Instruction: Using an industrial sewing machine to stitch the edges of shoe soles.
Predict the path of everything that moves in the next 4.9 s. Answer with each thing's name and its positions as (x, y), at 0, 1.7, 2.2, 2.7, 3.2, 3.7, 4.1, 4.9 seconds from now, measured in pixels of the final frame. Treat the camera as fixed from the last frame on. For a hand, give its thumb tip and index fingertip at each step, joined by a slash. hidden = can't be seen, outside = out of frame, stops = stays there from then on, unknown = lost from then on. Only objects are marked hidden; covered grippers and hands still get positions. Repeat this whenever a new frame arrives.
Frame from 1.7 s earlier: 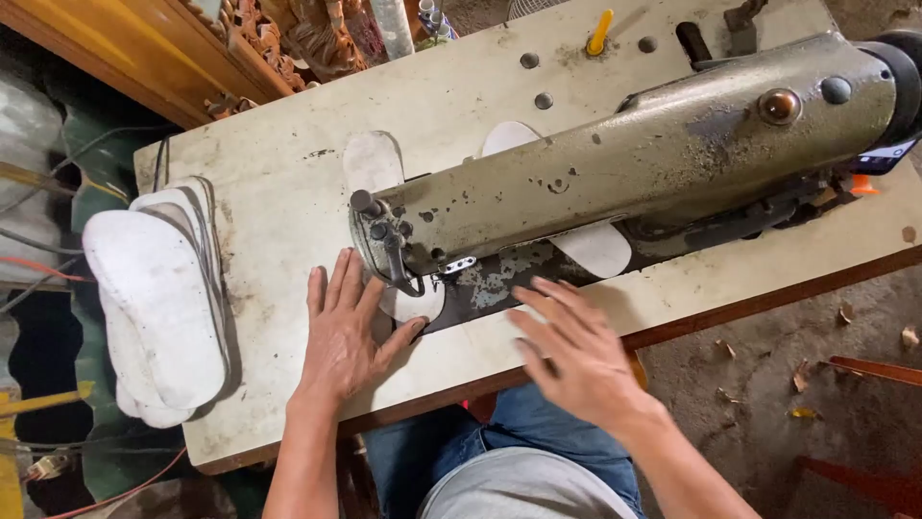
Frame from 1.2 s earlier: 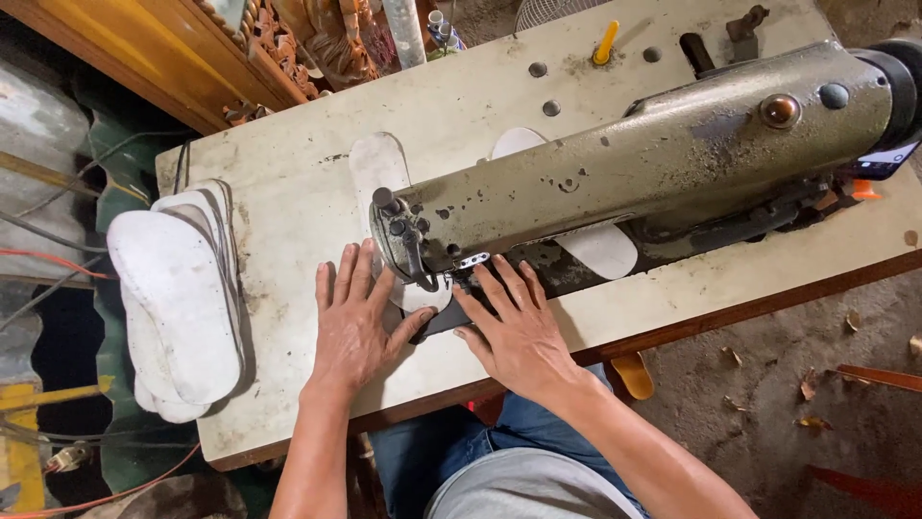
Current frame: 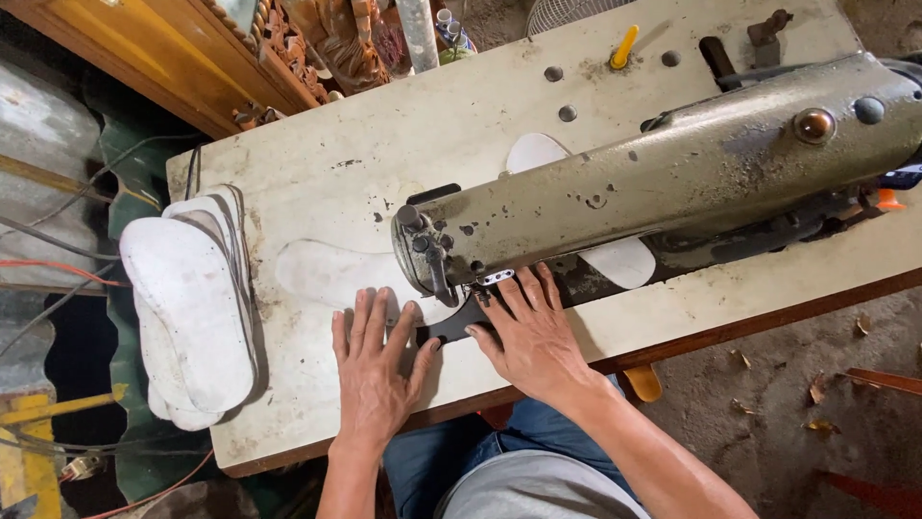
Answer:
white shoe insole: (363, 278) (435, 320) (444, 348) (440, 343) (441, 337) (441, 333) (441, 326) (441, 314)
left hand: (435, 343)/(415, 305) (462, 390)/(427, 358) (482, 448)/(443, 363) (479, 446)/(438, 358) (478, 436)/(439, 347) (479, 431)/(438, 341) (467, 424)/(434, 348) (470, 408)/(439, 337)

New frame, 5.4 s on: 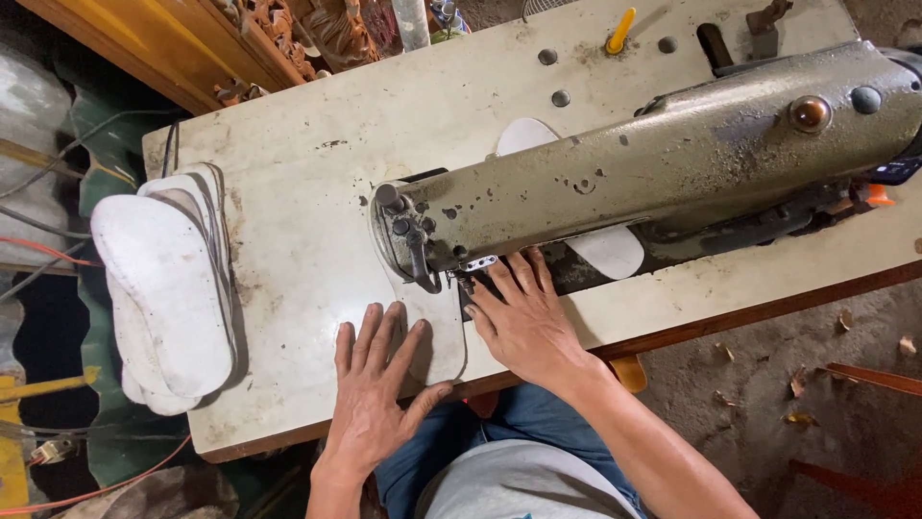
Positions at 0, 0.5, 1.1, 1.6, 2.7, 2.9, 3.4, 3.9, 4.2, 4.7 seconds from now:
white shoe insole: (425, 293) (423, 284) (420, 271) (412, 260) (411, 247) (409, 240) (404, 229) (398, 216) (392, 212) (384, 212)
left hand: (448, 386)/(423, 321) (446, 379)/(421, 320) (448, 368)/(420, 307) (443, 360)/(410, 296) (440, 340)/(405, 283) (439, 334)/(405, 284) (434, 328)/(404, 264) (433, 318)/(410, 268) (428, 316)/(403, 269) (442, 305)/(409, 248)

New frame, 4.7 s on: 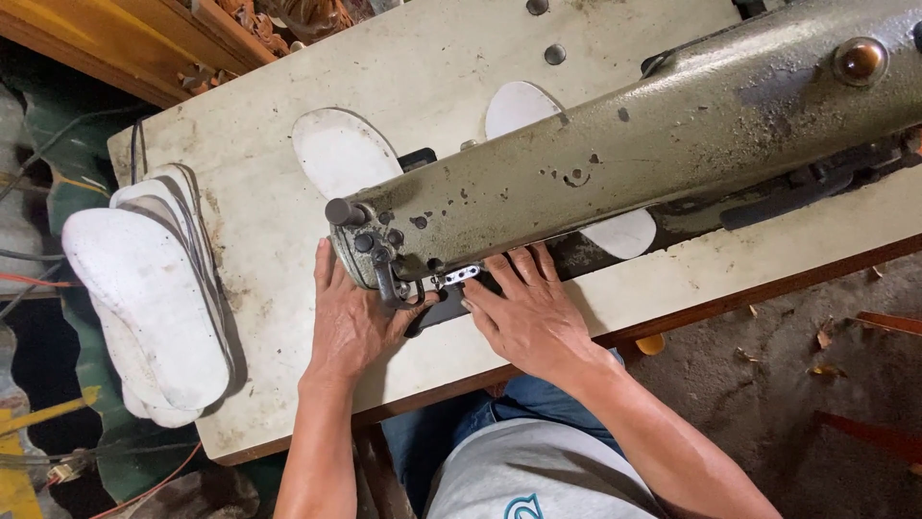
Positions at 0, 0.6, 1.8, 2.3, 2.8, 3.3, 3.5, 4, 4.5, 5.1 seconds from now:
white shoe insole: (366, 206) (352, 209) (337, 312) (352, 343) (406, 365) (428, 350) (429, 344) (431, 336) (431, 330) (430, 321)
left hand: (438, 300)/(397, 242) (432, 291)/(386, 239) (405, 308)/(381, 302) (412, 314)/(384, 310) (431, 336)/(405, 310) (465, 426)/(428, 363) (472, 456)/(445, 373) (479, 446)/(449, 367) (476, 432)/(450, 360) (471, 423)/(447, 349)

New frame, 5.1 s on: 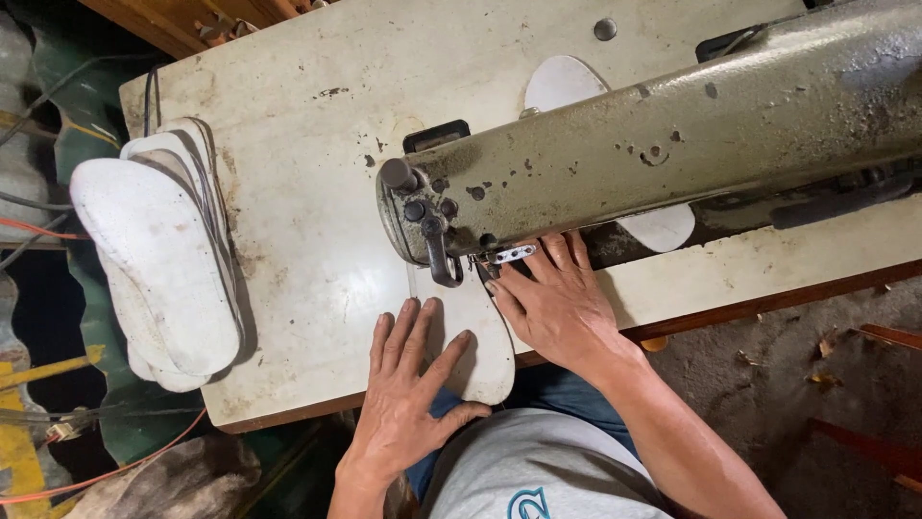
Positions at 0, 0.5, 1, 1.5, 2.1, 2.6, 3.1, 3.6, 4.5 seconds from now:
white shoe insole: (454, 301) (453, 292) (451, 281) (447, 272) (443, 256) (441, 246) (438, 237) (435, 226) (430, 212)
left hand: (490, 407)/(470, 330) (487, 400)/(467, 320) (483, 392)/(464, 312) (476, 382)/(458, 304) (470, 374)/(452, 294) (465, 365)/(446, 288) (459, 356)/(440, 283) (458, 344)/(435, 279) (457, 328)/(423, 275)

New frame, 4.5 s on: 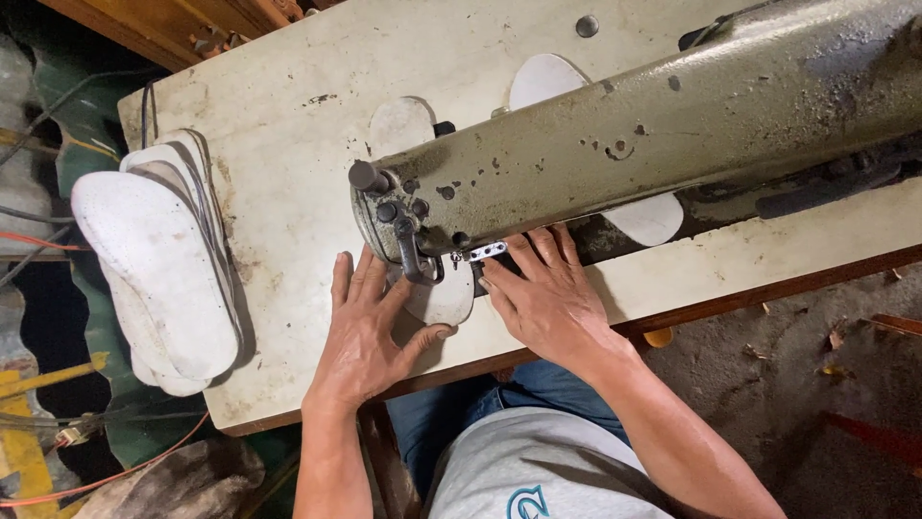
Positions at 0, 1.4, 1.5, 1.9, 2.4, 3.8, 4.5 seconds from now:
white shoe insole: (419, 213) (407, 196) (406, 193) (403, 186) (398, 180) (357, 216) (371, 295)
left hand: (448, 327)/(415, 277) (455, 310)/(423, 251) (453, 307)/(422, 257) (450, 301)/(420, 267) (447, 293)/(417, 252) (445, 284)/(409, 255) (470, 323)/(441, 286)

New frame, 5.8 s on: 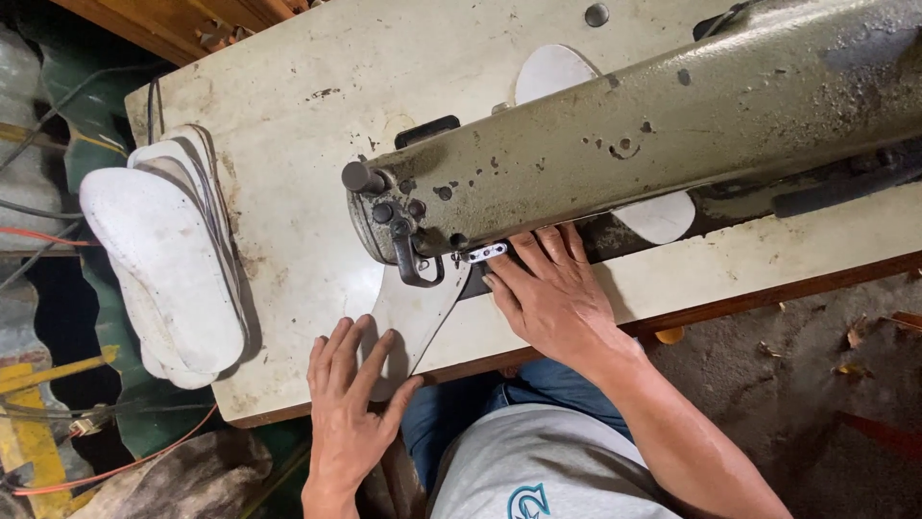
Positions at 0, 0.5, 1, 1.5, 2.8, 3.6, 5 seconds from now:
white shoe insole: (409, 306) (425, 309) (424, 304) (427, 298) (437, 283) (436, 270) (428, 244)
left hand: (416, 380)/(393, 337) (434, 408)/(410, 357) (427, 403)/(409, 357) (431, 403)/(413, 359) (470, 385)/(441, 344) (475, 372)/(442, 333) (466, 351)/(440, 314)

